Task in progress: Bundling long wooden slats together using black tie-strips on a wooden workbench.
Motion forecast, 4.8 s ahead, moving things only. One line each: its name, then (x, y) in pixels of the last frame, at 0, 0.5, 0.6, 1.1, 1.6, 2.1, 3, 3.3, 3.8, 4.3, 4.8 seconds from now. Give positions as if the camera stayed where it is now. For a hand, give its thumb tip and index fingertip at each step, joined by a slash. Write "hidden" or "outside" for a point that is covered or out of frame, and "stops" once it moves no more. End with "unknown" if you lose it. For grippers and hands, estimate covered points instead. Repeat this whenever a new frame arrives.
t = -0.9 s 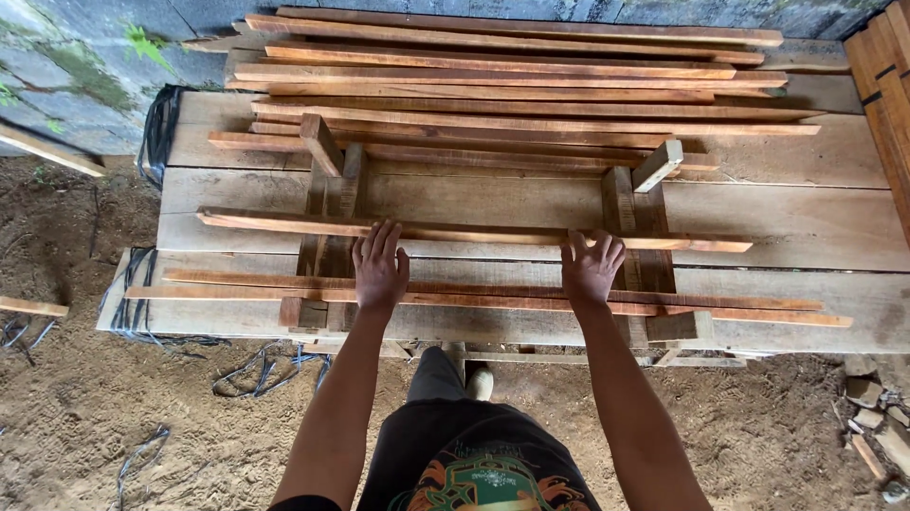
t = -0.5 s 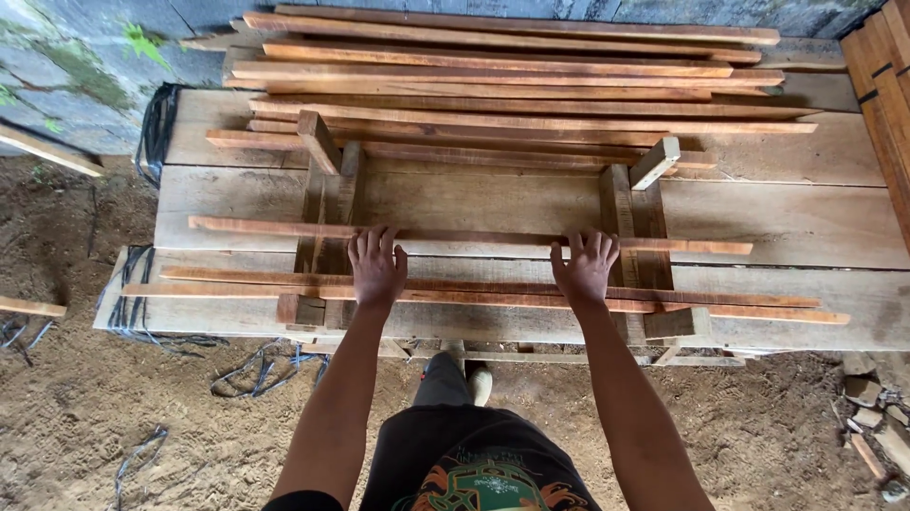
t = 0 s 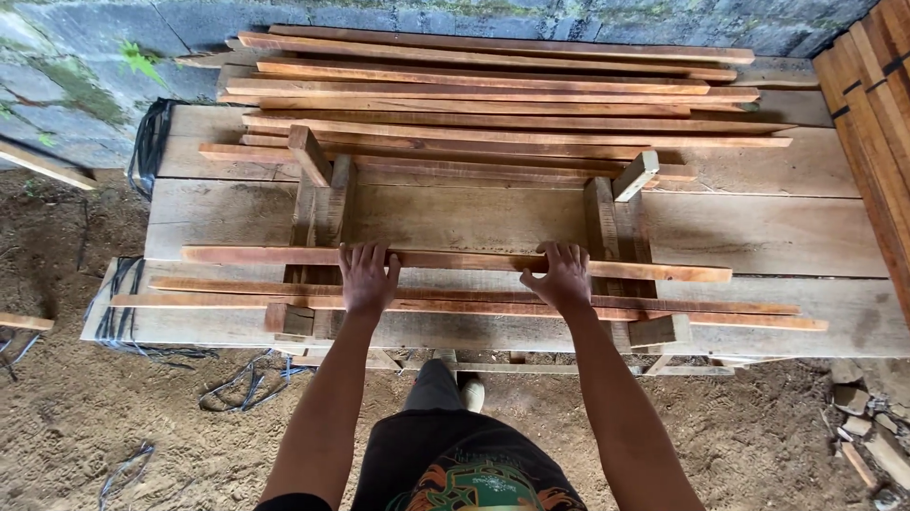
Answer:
long reddish wooden slat: (458, 261) (456, 268) (457, 271) (455, 276) stops
long reddish wooden slat: (446, 165) (446, 165) (446, 165) (446, 165) (446, 165) (446, 165) (446, 165) (446, 160) (434, 131) (449, 172) (462, 190)
left hand: (392, 256)/(386, 245) (390, 250)/(384, 259) (390, 250)/(385, 263) (398, 251)/(384, 277) (389, 249)/(385, 266) (389, 245)/(385, 271) (403, 167)/(399, 143) (398, 158)/(397, 149) (405, 141)/(398, 126) (422, 175)/(415, 156) (427, 200)/(429, 175)
right hand: (527, 270)/(540, 248) (544, 261)/(545, 264) (542, 261)/(544, 267) (529, 263)/(544, 280) (534, 256)/(547, 270) (540, 250)/(546, 271) (535, 170)/(544, 156) (540, 171)/(544, 157) (550, 142)/(560, 119) (516, 178)/(541, 161) (513, 201)/(528, 187)

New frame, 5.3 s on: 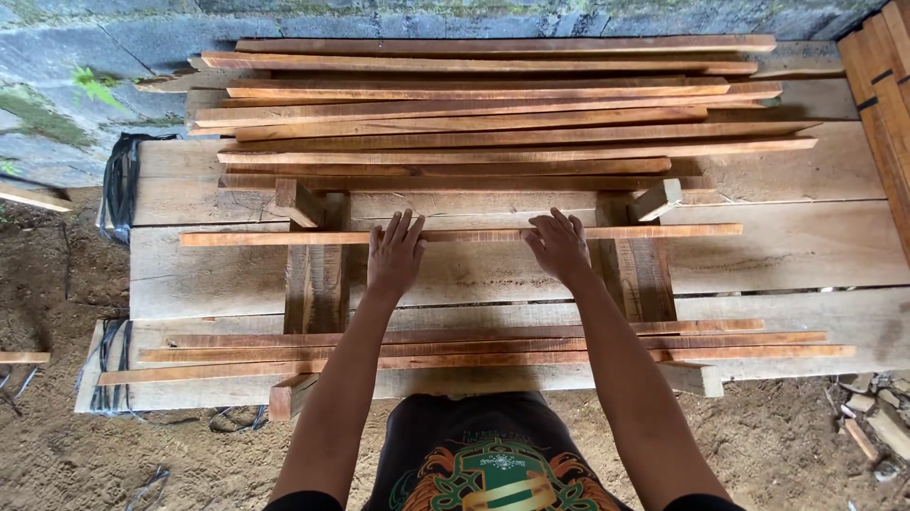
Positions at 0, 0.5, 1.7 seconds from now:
long reddish wooden slat: (462, 234) (464, 242) (461, 275)
left hand: (423, 244)/(422, 220) (422, 251)/(419, 232) (412, 290)/(416, 278)
right hand: (526, 233)/(530, 225) (532, 247)/(534, 226) (534, 277)/(542, 268)

